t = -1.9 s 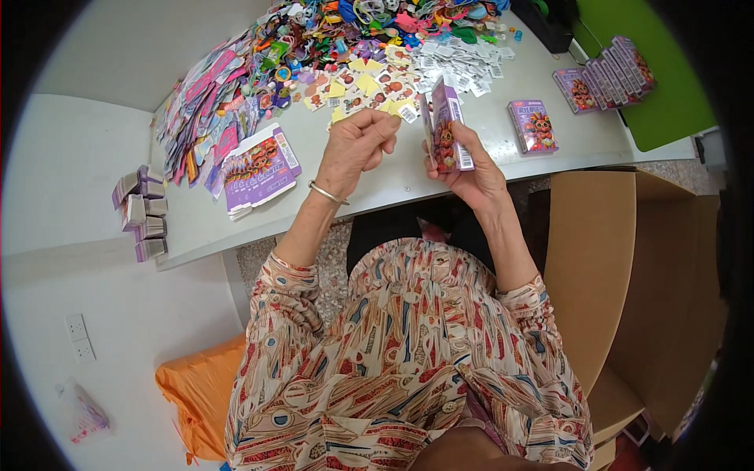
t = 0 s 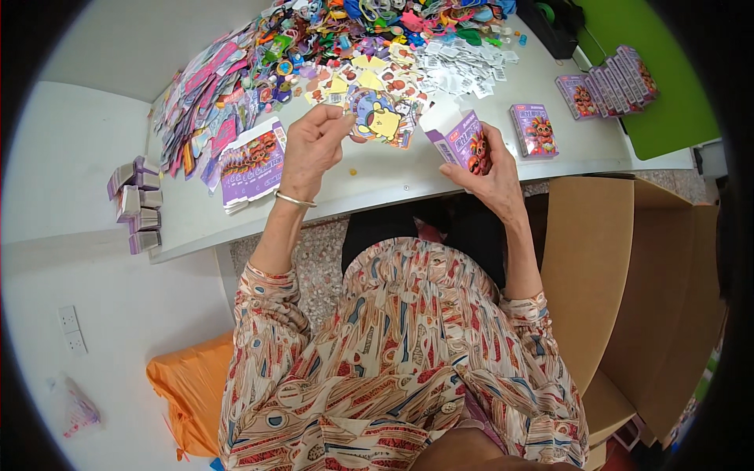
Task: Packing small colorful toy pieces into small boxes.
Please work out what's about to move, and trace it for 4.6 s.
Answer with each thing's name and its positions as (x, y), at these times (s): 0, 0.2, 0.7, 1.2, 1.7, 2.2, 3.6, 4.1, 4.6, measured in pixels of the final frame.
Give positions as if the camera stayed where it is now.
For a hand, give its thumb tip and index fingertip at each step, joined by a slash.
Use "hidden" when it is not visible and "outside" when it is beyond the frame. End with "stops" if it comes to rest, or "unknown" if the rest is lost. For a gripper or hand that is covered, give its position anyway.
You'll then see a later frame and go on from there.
purple cartoon toy box: (467, 146) (473, 147) (446, 159) (441, 155) (439, 152) (439, 148) (470, 138) (464, 140) (464, 145)
yellow cartoon character card: (382, 119) (375, 120) (397, 135) (422, 138) (422, 135) hidden hidden hidden hidden
small white label: hidden hidden hidden hidden hidden hidden (452, 96) (449, 113) hidden
left hand: (353, 116)/(354, 117) (342, 124)/(341, 124) (369, 140)/(367, 134) (351, 112)/(346, 104) (357, 100)/(351, 94) (398, 111)/(394, 114) (450, 98)/(437, 96) (444, 119)/(436, 110) (441, 123)/(449, 110)
right hand: (446, 168)/(469, 127) (451, 169)/(480, 127) (438, 180)/(461, 129) (436, 178)/(457, 135) (433, 176)/(457, 132) (431, 173)/(460, 130) (454, 158)/(492, 126) (450, 160)/(486, 124) (448, 163)/(481, 126)

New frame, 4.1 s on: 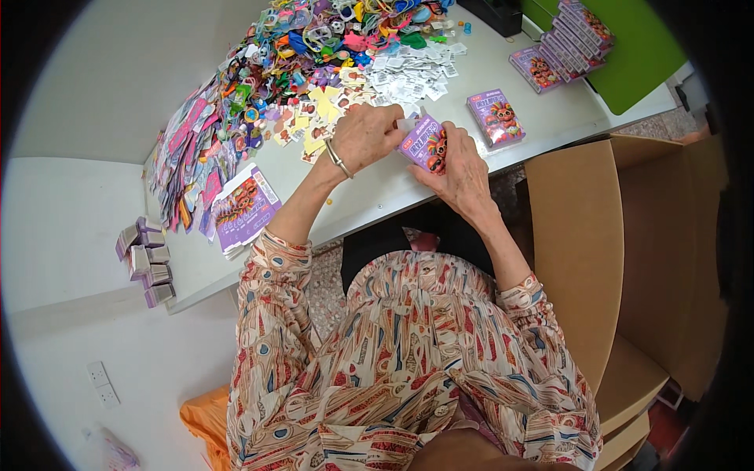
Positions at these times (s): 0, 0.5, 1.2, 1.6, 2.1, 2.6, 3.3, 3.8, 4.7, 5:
purple cartoon toy box: (426, 146) (427, 151) (426, 144) (422, 146) (410, 149) (402, 147) (408, 153) (408, 154) (415, 161) (424, 150)
purple plastic toy: hidden hidden (261, 138) (258, 134) (264, 129) (360, 120) (392, 127) (397, 124) (410, 127) (424, 116)
left hand: (402, 131)/(394, 124) (400, 135)/(405, 121) (269, 140)/(255, 139) (260, 136)/(254, 139) (251, 127)/(253, 138) (336, 107)/(338, 107) (382, 139)/(384, 135) (393, 121)/(394, 114) (404, 170)/(404, 152) (400, 173)/(381, 133)
right hand: (417, 169)/(444, 125) (415, 173)/(439, 129) (405, 165)/(436, 120) (404, 166)/(434, 123) (396, 170)/(424, 125) (391, 172)/(417, 126) (397, 176)/(424, 128) (396, 179)/(423, 131) (399, 188)/(422, 118) (405, 175)/(435, 111)

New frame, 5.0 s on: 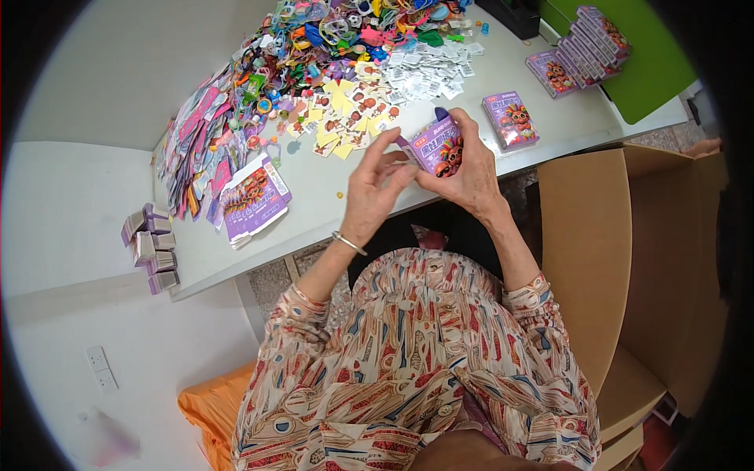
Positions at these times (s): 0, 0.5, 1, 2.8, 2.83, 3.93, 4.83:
purple cartoon toy box: (439, 148) (436, 161) (433, 161) (439, 167) (439, 168) (511, 95) (556, 69)
closed purple cartoon toy box: (510, 120) (510, 120) (510, 120) (510, 120) (510, 120) hidden (547, 76)
left hand: (415, 169)/(397, 129) (427, 165)/(425, 138) (419, 153)/(423, 143) (412, 169)/(421, 155) (412, 170)/(421, 156) (421, 196)/(413, 158) (303, 197)/(267, 162)
right hand: (419, 172)/(452, 110) (423, 186)/(436, 127) (427, 181)/(445, 122) (429, 187)/(448, 128) (429, 187)/(447, 128) (500, 116)/(522, 83) (533, 60)/(558, 42)

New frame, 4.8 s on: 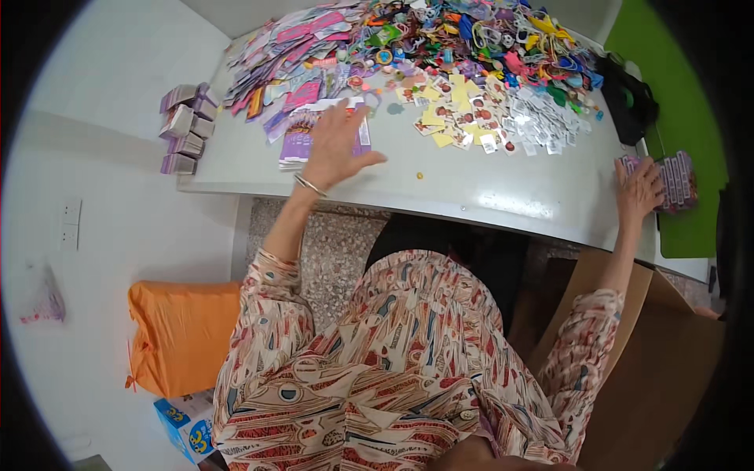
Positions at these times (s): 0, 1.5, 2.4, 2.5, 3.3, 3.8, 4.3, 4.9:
purple cartoon toy box: (337, 135) (482, 182) (492, 200) (490, 201) (488, 207) (482, 213) (482, 201) (512, 177)
left hand: (379, 157)/(364, 107) (465, 171)/(467, 142) (481, 200)/(498, 165) (481, 194)/(492, 164) (470, 192)/(480, 178) (468, 195)/(477, 179) (465, 172)/(470, 160) (428, 124)/(425, 117)
right hand: (618, 159)/(645, 158) (459, 190)/(487, 169) (469, 212)/(495, 188) (468, 214)/(494, 191) (467, 225)/(494, 195) (463, 231)/(488, 200) (480, 217)/(506, 166) (497, 195)/(529, 164)

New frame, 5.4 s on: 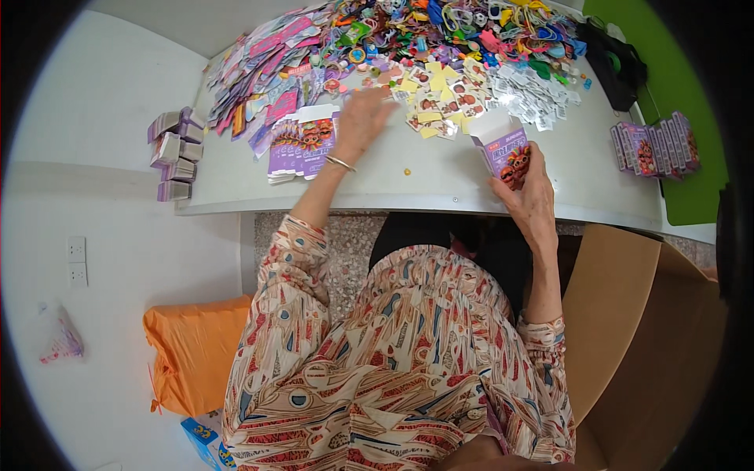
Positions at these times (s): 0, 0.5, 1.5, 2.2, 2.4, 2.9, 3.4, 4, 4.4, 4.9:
purple cartoon toy box: (508, 158) (492, 159) (487, 158) (487, 161) (487, 161) (483, 170) (484, 166) (510, 166) (505, 164) (537, 173)
lavender cartoon character card: hidden hidden (291, 63) (388, 123) (407, 116) (457, 119) (475, 130) hidden hidden hidden
left hand: (394, 107)/(387, 96) (304, 103)/(286, 98) (282, 57)/(278, 58) (374, 100)/(376, 87) (386, 90)/(384, 72) (434, 98)/(440, 77) (453, 122)/(458, 103) (443, 110)/(433, 100) (444, 92)/(440, 94) (511, 118)/(514, 112)
right hand: (495, 178)/(528, 143) (492, 186)/(515, 144) (489, 186)/(510, 147) unknown

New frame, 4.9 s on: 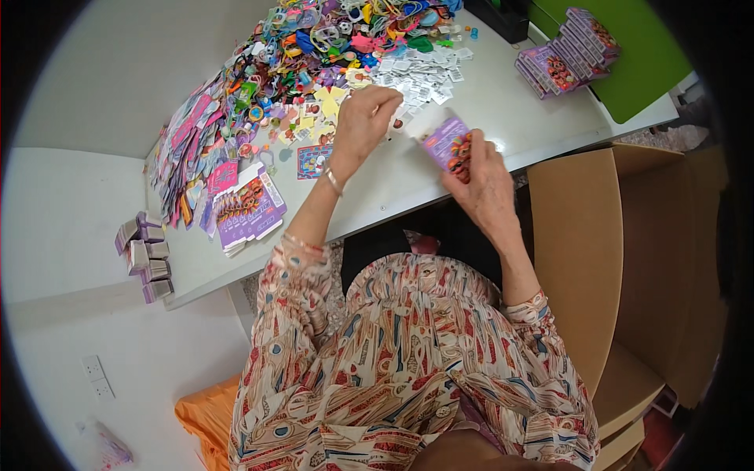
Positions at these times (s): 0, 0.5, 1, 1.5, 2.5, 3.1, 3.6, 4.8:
purple cartoon toy box: (451, 146) (502, 137) (501, 138) (499, 139) (460, 143) (457, 139) (449, 137) (449, 130)
left hand: (402, 107)/(404, 100) (427, 98)/(419, 85) (421, 96)/(416, 90) (420, 91)/(413, 84) (422, 94)/(425, 90) (388, 50)/(386, 54) (399, 58)/(393, 58) (421, 43)/(410, 43)
right hand: (451, 174)/(474, 135) (491, 157)/(524, 129) (490, 157)/(521, 133) (492, 159)/(520, 136) (460, 172)/(484, 135) (457, 168)/(480, 132) (451, 166)/(473, 131) (445, 156)/(474, 118)

